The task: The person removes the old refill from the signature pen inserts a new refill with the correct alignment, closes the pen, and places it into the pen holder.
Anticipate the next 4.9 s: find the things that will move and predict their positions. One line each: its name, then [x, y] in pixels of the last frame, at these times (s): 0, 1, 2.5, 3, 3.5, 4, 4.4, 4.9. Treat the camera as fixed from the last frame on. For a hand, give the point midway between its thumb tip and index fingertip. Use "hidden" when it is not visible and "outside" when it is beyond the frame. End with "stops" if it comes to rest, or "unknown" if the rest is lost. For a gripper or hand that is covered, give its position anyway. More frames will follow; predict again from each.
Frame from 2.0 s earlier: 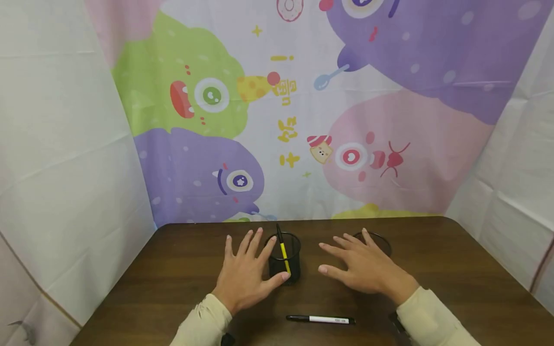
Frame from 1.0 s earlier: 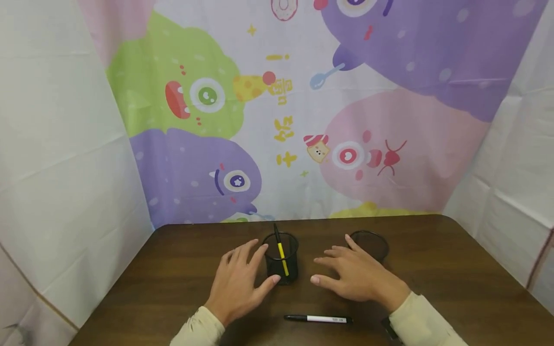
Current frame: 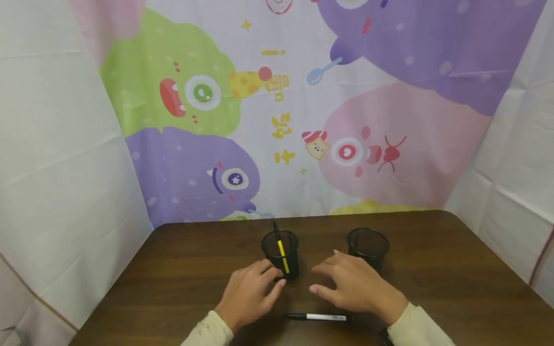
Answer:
white pen barrel: [327, 317] [327, 317] [315, 313] [316, 305] [317, 291] [315, 287] [313, 283] [311, 279]
black pen grip section with refill: [296, 316] [296, 316] [302, 315] [306, 305] [306, 289] [303, 285] [302, 281] [301, 277]
left hand: [280, 275] [298, 283] [304, 276] [303, 279] [299, 278] [297, 279] [295, 276] [293, 272]
right hand: [306, 275] [310, 299] [318, 309] [321, 301] [322, 288] [319, 284] [317, 280] [313, 278]

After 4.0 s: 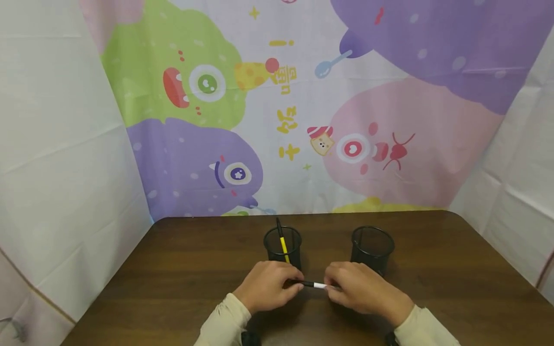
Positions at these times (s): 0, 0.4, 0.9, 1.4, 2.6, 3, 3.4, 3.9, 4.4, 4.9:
black pen grip section with refill: [306, 284] [305, 279] [305, 275] [304, 277] [300, 280] [299, 280] [298, 281] [296, 282] stops
right hand: [323, 282] [321, 278] [317, 276] [317, 277] [318, 279] [317, 280] [316, 279] [314, 281] [315, 282] [310, 277]

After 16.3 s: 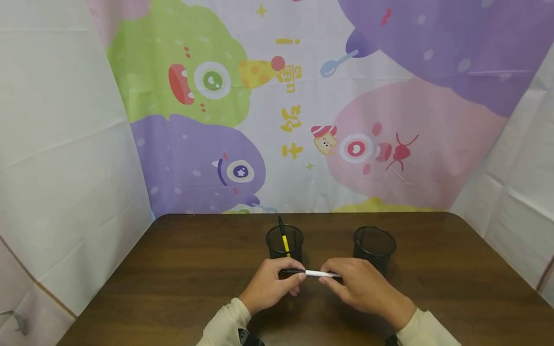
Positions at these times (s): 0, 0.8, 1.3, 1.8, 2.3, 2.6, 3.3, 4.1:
white pen barrel: [320, 274] [319, 273] [319, 273] [319, 272] [320, 271] [320, 271] [326, 269] [331, 267]
black pen grip section with refill: [293, 271] [293, 271] [292, 271] [291, 270] [290, 269] [288, 268] [284, 266] [280, 265]
left hand: [302, 269] [302, 268] [301, 269] [299, 268] [298, 267] [297, 266] [292, 264] [289, 263]

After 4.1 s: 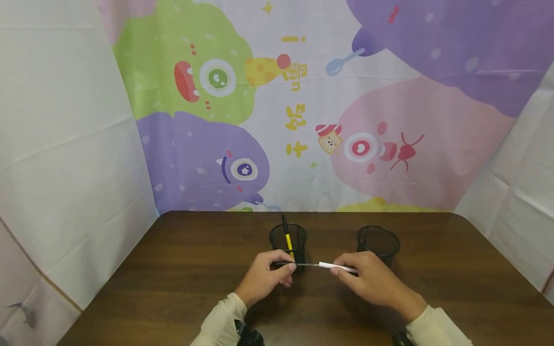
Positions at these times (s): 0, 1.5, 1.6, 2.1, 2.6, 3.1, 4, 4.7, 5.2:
white pen barrel: [335, 266] [338, 272] [338, 273] [339, 285] [341, 289] [340, 292] stops
right hand: [326, 267] [331, 271] [332, 273] [336, 285] [340, 290] [339, 292] [337, 289] [328, 280] [322, 276]

